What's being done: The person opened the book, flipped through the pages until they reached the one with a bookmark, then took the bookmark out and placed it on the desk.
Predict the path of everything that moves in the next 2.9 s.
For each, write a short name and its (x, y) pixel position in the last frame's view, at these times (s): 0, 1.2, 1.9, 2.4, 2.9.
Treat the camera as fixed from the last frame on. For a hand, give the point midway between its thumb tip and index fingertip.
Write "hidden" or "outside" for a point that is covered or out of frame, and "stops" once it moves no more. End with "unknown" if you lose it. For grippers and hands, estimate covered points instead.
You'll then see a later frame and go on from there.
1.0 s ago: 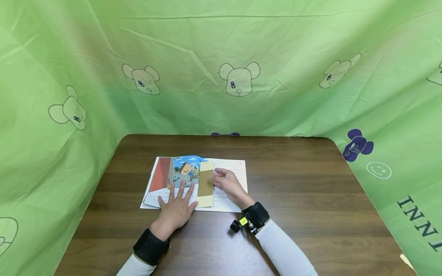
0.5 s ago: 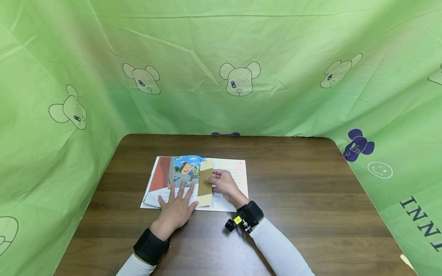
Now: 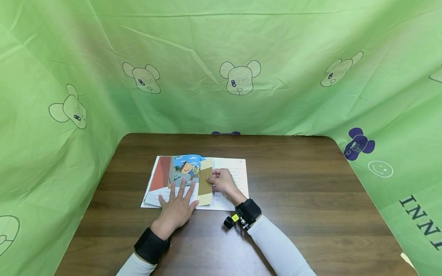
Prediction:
brown and cream paper bookmark: (205, 182) (240, 173) (265, 176) stops
right hand: (211, 178) (248, 171) (274, 175) (277, 174) (278, 173)

